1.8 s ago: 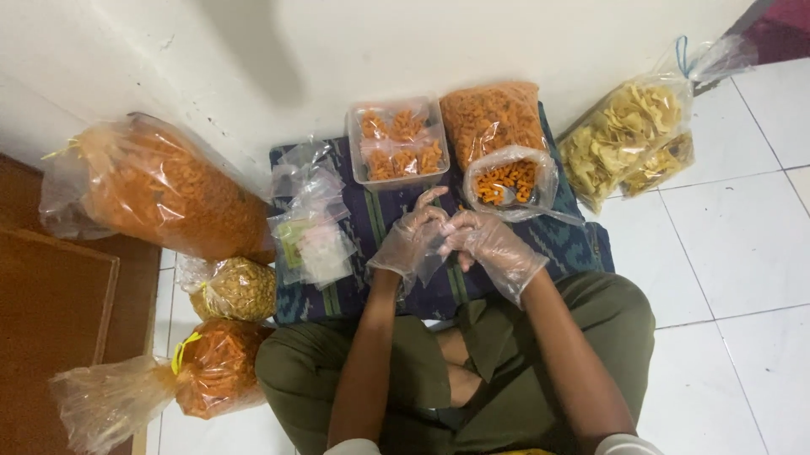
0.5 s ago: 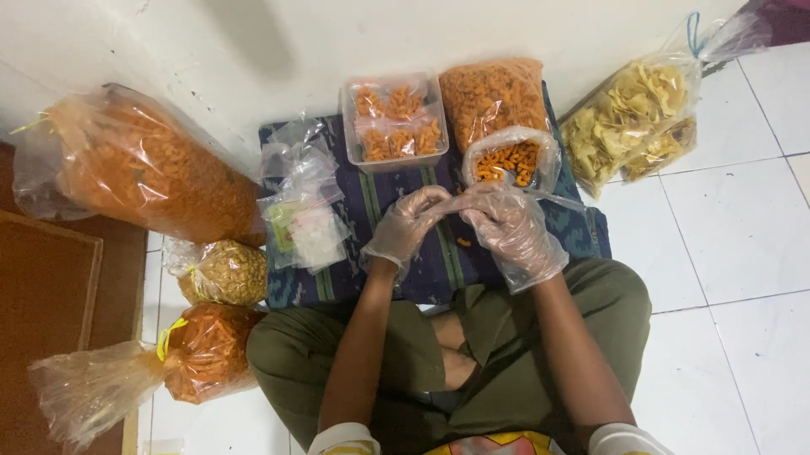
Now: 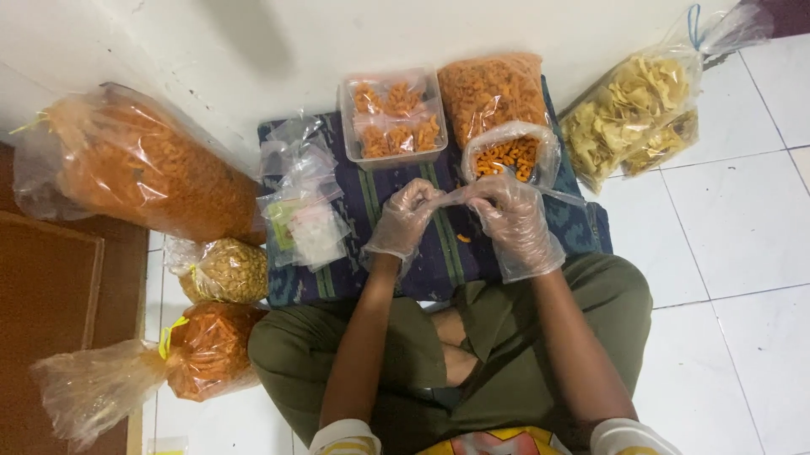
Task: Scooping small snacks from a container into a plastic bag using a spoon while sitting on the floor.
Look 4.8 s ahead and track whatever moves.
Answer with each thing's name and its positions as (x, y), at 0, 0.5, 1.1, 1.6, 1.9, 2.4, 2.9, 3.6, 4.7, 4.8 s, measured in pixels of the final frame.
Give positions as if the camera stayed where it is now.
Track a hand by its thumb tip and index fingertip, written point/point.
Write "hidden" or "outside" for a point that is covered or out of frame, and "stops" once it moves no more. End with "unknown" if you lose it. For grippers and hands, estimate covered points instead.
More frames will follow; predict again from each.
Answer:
metal spoon: (549, 192) (549, 192) (549, 192) (549, 192) (546, 190) (541, 188) (540, 172) (542, 173) (531, 179) (529, 180)
left hand: (437, 200)/(429, 201) (451, 231)/(447, 179) (465, 234)/(455, 200) (468, 218)/(457, 194) (463, 219)/(449, 192) (452, 204)/(448, 179) (469, 204)/(456, 175) (459, 206)/(454, 175) (487, 210)/(472, 183) (490, 216)/(474, 183)
right hand: (464, 196)/(465, 193) (463, 203)/(463, 202) (460, 222)/(454, 211) (449, 215)/(448, 210) (500, 187)/(499, 189) (568, 202)/(583, 184) (541, 174)/(541, 164) (578, 165)/(578, 162) (561, 172)/(556, 170) (559, 174)/(554, 170)

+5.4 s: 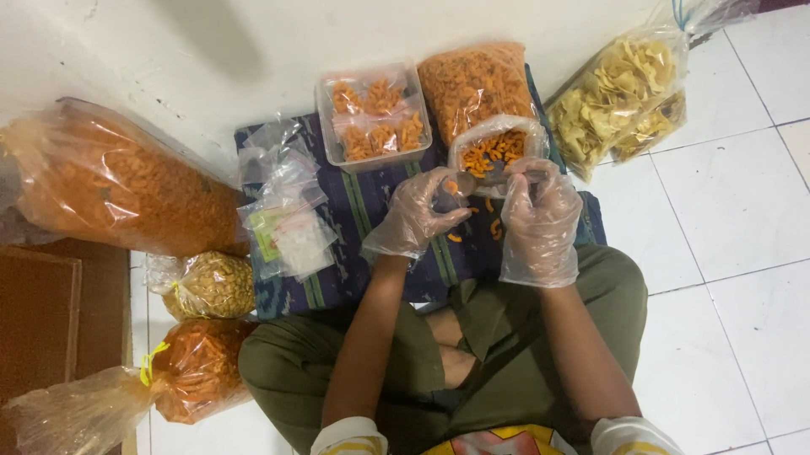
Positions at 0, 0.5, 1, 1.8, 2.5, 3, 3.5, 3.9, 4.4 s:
small clear zip bag: (444, 198) (439, 198) (430, 190) (440, 188) (448, 193) stops
metal spoon: (496, 181) (488, 183) (556, 159) (529, 162) (499, 183) (531, 179) (535, 177) (538, 175) (528, 177)
left hand: (472, 210)/(458, 176) (475, 204)/(455, 176) (460, 192)/(443, 176) (460, 192)/(450, 176) (472, 201)/(460, 179) stops
right hand: (525, 172)/(517, 173) (514, 177)/(510, 180) (592, 152)/(590, 152) (564, 157)/(564, 156) (535, 172)/(523, 177) (564, 173)/(557, 174) (571, 170)/(576, 164) (577, 170)/(587, 166) (568, 179)/(557, 173)

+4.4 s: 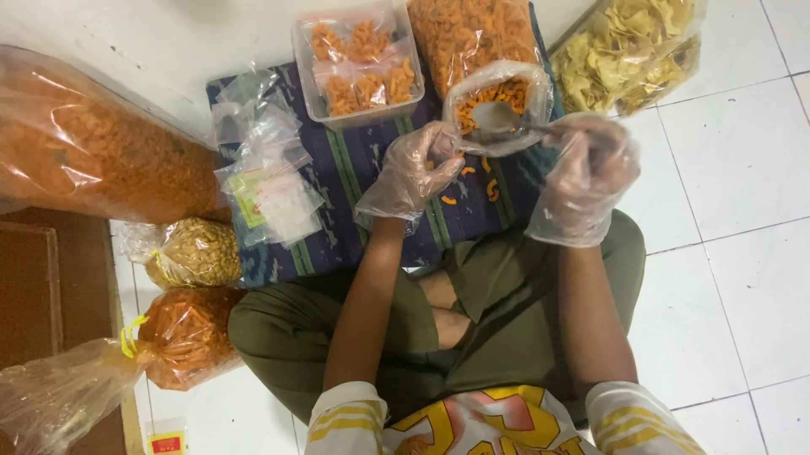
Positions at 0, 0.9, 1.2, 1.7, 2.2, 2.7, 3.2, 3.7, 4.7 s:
metal spoon: (532, 126) (547, 121) (522, 134) (531, 131) (533, 123) (511, 134) (515, 129) (516, 127) (541, 116)
right hand: (575, 128)/(564, 121) (585, 114)/(593, 111) (568, 124)/(561, 126) (572, 123)/(560, 117) (574, 116)/(578, 115) (552, 131)/(543, 134) (545, 119)/(546, 116) (550, 118)/(548, 115) (579, 114)/(571, 114)

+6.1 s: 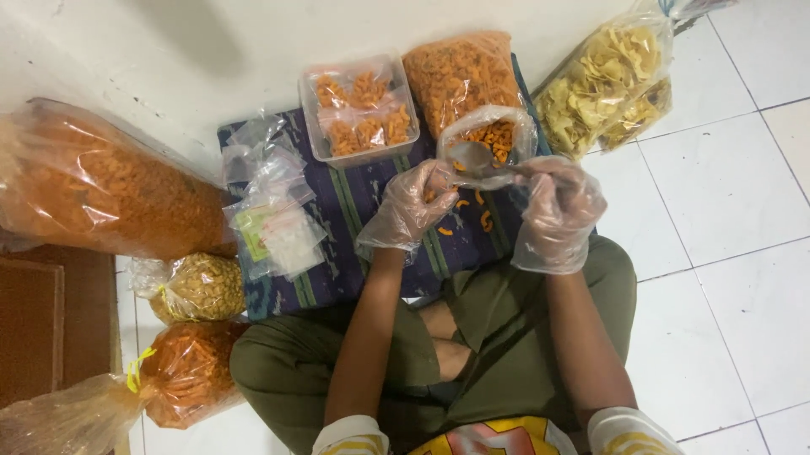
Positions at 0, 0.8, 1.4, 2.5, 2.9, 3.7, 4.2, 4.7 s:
metal spoon: (508, 167) (512, 166) (498, 177) (520, 163) (507, 172) (507, 167) (520, 163) (525, 160)
right hand: (541, 171)/(528, 175) (541, 156)/(543, 156) (525, 172)/(511, 175) (551, 155)/(554, 157) (537, 167)/(528, 168) (529, 157)/(524, 154) (558, 157)/(557, 161) (557, 155)/(545, 162)

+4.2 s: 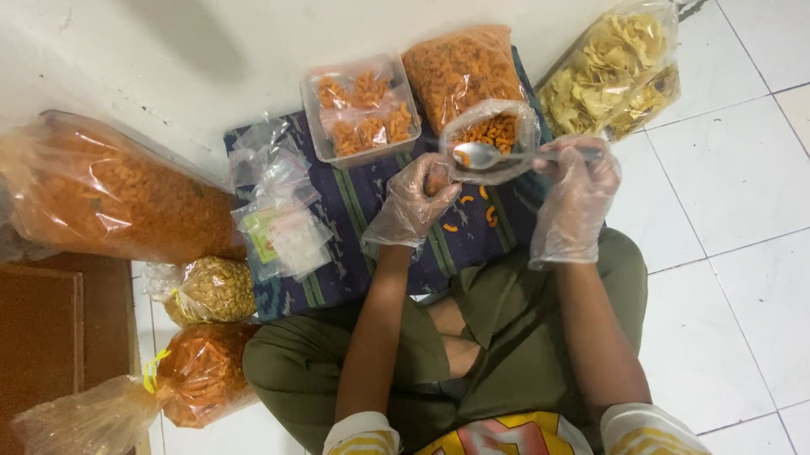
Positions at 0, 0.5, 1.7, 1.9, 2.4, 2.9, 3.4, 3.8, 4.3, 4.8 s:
metal spoon: (519, 155) (524, 152) (508, 157) (530, 149) (498, 159) (520, 153) (517, 151) (502, 163) (516, 155) (517, 146)
right hand: (558, 148)/(556, 151) (557, 146)/(544, 153) (538, 158)/(526, 162) (554, 145)/(544, 149) (524, 150)/(519, 149) (560, 145)/(564, 147) (544, 150)/(539, 154) (531, 154)/(527, 153) (554, 145)/(561, 149) (542, 147)/(532, 153)

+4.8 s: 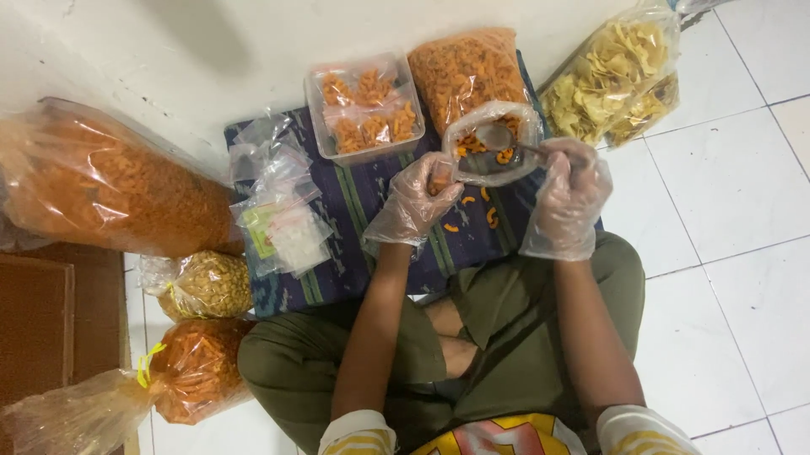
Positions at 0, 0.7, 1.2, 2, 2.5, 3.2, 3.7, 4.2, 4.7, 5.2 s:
metal spoon: (525, 147) (509, 160) (511, 162) (513, 161) (516, 156) (526, 153) (513, 158) (510, 157) (537, 156) (522, 165)
left hand: (463, 187)/(452, 169) (463, 188)/(451, 168) (465, 187)/(451, 164) (466, 187)/(454, 167) (463, 185)/(452, 166) (465, 181)/(450, 161) (462, 183)/(449, 161) (463, 184)/(449, 161) (462, 185)/(448, 162) (460, 185)/(434, 165)
right hand: (551, 148)/(540, 154) (543, 151)/(542, 150) (543, 151)/(537, 151) (545, 154)/(547, 153) (556, 147)/(560, 148) (550, 149)/(541, 154) (547, 149)/(550, 148) (545, 157)/(539, 158) (565, 147)/(560, 147) (553, 156)/(553, 147)

